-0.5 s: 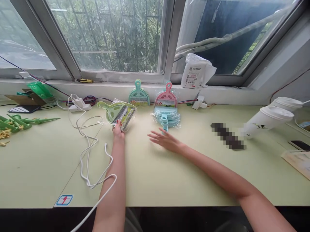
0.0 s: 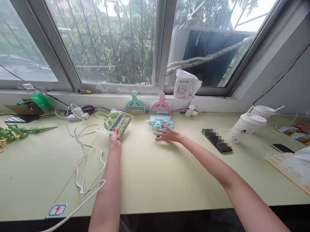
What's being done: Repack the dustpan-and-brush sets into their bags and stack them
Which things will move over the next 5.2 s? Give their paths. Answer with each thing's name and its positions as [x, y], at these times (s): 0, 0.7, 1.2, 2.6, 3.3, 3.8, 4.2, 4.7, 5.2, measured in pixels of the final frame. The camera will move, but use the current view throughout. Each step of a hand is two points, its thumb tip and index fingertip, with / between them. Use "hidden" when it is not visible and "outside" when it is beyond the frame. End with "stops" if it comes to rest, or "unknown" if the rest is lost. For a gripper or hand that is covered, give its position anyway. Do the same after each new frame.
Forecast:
bagged light blue dustpan set: [160, 121] [159, 121] [160, 120] [159, 112] [155, 109] stops
bagged light blue dustpan set: [162, 127] [162, 127] [162, 127] [162, 127] [161, 129] [159, 126] [158, 113] [155, 121] [160, 111]
right hand: [164, 135]/[156, 141] [161, 135]/[156, 133] [165, 134]/[155, 138] [162, 101]/[160, 92] [166, 144]/[158, 150] [165, 133]/[161, 138] [163, 118]/[155, 117] [154, 131]/[148, 128] [161, 122]/[153, 120]

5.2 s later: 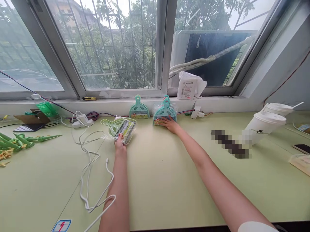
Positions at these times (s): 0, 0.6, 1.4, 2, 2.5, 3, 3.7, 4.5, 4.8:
green dustpan: [122, 129] [121, 130] [121, 130] [122, 129] [122, 125] [169, 130] [175, 139] [176, 142] [167, 145]
green hand brush: [124, 130] [122, 130] [123, 130] [123, 130] [124, 126] [169, 132] [177, 140] [176, 144] [168, 146]
clear plastic bag: [123, 131] [122, 132] [121, 131] [122, 131] [125, 127] [185, 139] [190, 146] [152, 155] [152, 155]
yellow-green label card: [128, 131] [127, 132] [127, 133] [127, 132] [128, 129] [174, 138] [184, 145] [182, 148] [201, 136]
left hand: [122, 135]/[121, 134] [121, 135]/[121, 135] [123, 135]/[121, 135] [123, 135]/[120, 135] [123, 132]/[122, 131] [167, 139]/[164, 136] [159, 136]/[162, 138] [168, 142]/[163, 136] [158, 142]/[156, 136]
right hand: [167, 126]/[158, 124] [163, 131]/[157, 125] [166, 127]/[160, 124] [163, 126]/[157, 121] [167, 140]/[162, 133] [177, 143]/[175, 146] [185, 141]/[187, 137] [184, 144]/[183, 143] [202, 135]/[198, 143]

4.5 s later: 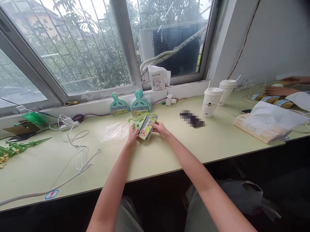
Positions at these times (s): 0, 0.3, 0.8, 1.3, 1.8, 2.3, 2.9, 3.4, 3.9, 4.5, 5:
green dustpan: [145, 124] [140, 129] [147, 131] [144, 130] [141, 135] [152, 135] [151, 133] [155, 131] [154, 132] [138, 127] [137, 127]
green hand brush: [145, 126] [141, 130] [147, 133] [162, 120] [166, 130] [163, 130] [153, 134] [154, 133] [153, 134] [138, 127] [139, 128]
yellow-green label card: [149, 128] [164, 116] [178, 116] [178, 116] [178, 116] [178, 116] [178, 116] [178, 116] [178, 116] [171, 118] [162, 123]
left hand: [137, 125]/[135, 122] [131, 127]/[130, 124] [141, 125]/[142, 121] [134, 127]/[135, 123] [130, 129]/[132, 129] [143, 133]/[142, 138] [140, 134]/[143, 125] [144, 133]/[148, 134] [142, 125]/[138, 119] [134, 127]/[133, 125] [133, 128]/[132, 126]
right hand: [150, 124]/[150, 124] [165, 115]/[162, 122] [150, 123]/[151, 125] [162, 112]/[157, 115] [163, 124]/[165, 124] [159, 124]/[161, 123] [148, 132]/[147, 130] [148, 131]/[148, 131] [148, 127]/[150, 125] [162, 125]/[163, 124] [157, 126]/[157, 124]

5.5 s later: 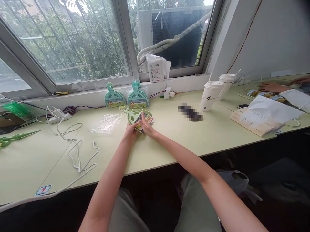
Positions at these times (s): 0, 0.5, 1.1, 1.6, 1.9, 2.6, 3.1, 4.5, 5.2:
green dustpan: [139, 119] [138, 117] [143, 125] [145, 124] [139, 118] [139, 116] [141, 117] [138, 122] [139, 111]
green hand brush: [138, 119] [138, 117] [142, 127] [143, 125] [139, 118] [138, 116] [141, 117] [139, 122] [140, 111]
clear plastic bag: [107, 124] [107, 124] [107, 124] [107, 124] [107, 124] [107, 124] [107, 124] [116, 119] [124, 105]
yellow-green label card: [145, 124] [143, 121] [150, 123] [144, 131] [144, 123] [142, 120] [146, 120] [143, 123] [145, 115]
left hand: [141, 122]/[137, 116] [140, 123]/[134, 115] [138, 120]/[140, 120] [142, 128]/[143, 121] [138, 123]/[136, 117] [131, 117]/[134, 115] [108, 129]/[109, 123] [122, 122]/[124, 118] [134, 116]/[138, 115]
right hand: [138, 119]/[140, 112] [149, 117]/[153, 114] [148, 118]/[148, 113] [141, 127]/[143, 121] [150, 113]/[152, 108] [145, 119]/[146, 117] [149, 119]/[149, 116] [145, 122]/[147, 119] [146, 115]/[149, 113]

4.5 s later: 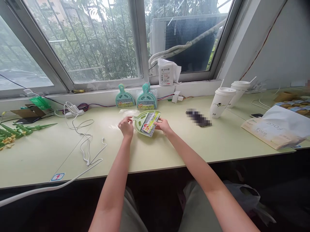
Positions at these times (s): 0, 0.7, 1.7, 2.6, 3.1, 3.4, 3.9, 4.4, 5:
green dustpan: [146, 122] [148, 112] [150, 110] [151, 108] [153, 109] [149, 110] [145, 113] [142, 119] [143, 122]
green hand brush: [147, 122] [149, 113] [151, 111] [152, 108] [153, 109] [149, 110] [145, 113] [142, 119] [143, 121]
clear plastic bag: [126, 118] [135, 105] [143, 103] [147, 104] [152, 108] [149, 110] [145, 113] [142, 119] [143, 122]
yellow-green label card: [151, 124] [154, 116] [155, 115] [157, 113] [158, 113] [153, 116] [148, 118] [144, 122] [145, 124]
left hand: [131, 121]/[133, 118] [143, 116]/[146, 116] [147, 119]/[150, 117] [151, 119]/[155, 116] [152, 119]/[154, 116] [148, 121]/[146, 117] [142, 121]/[141, 118] unknown
right hand: [153, 123]/[155, 120] [155, 116]/[158, 115] [156, 115]/[158, 113] [156, 113]/[157, 113] [156, 114]/[159, 113] [158, 112]/[156, 117] [163, 121]/[160, 114] [156, 125]/[150, 119] [156, 127]/[153, 124]

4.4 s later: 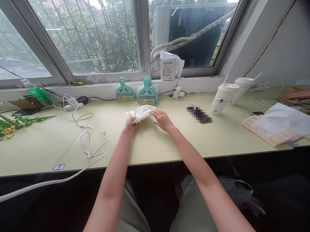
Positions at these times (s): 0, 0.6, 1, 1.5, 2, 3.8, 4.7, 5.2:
green dustpan: [142, 113] [143, 116] [144, 116] [142, 116] [143, 117] [144, 117] [149, 114] [150, 107]
green hand brush: [142, 113] [143, 116] [144, 116] [142, 115] [143, 116] [144, 116] [149, 114] [150, 108]
clear plastic bag: [142, 113] [143, 116] [144, 116] [142, 116] [143, 117] [144, 117] [149, 114] [150, 107]
yellow-green label card: [144, 116] [145, 119] [145, 119] [144, 118] [144, 120] [146, 120] [151, 119] [151, 114]
right hand: [156, 119]/[150, 113] [156, 122]/[153, 119] [157, 122]/[158, 120] [162, 118]/[157, 116] [156, 121]/[153, 121] [156, 116]/[157, 115] [160, 116]/[163, 113] [160, 114]/[163, 111]

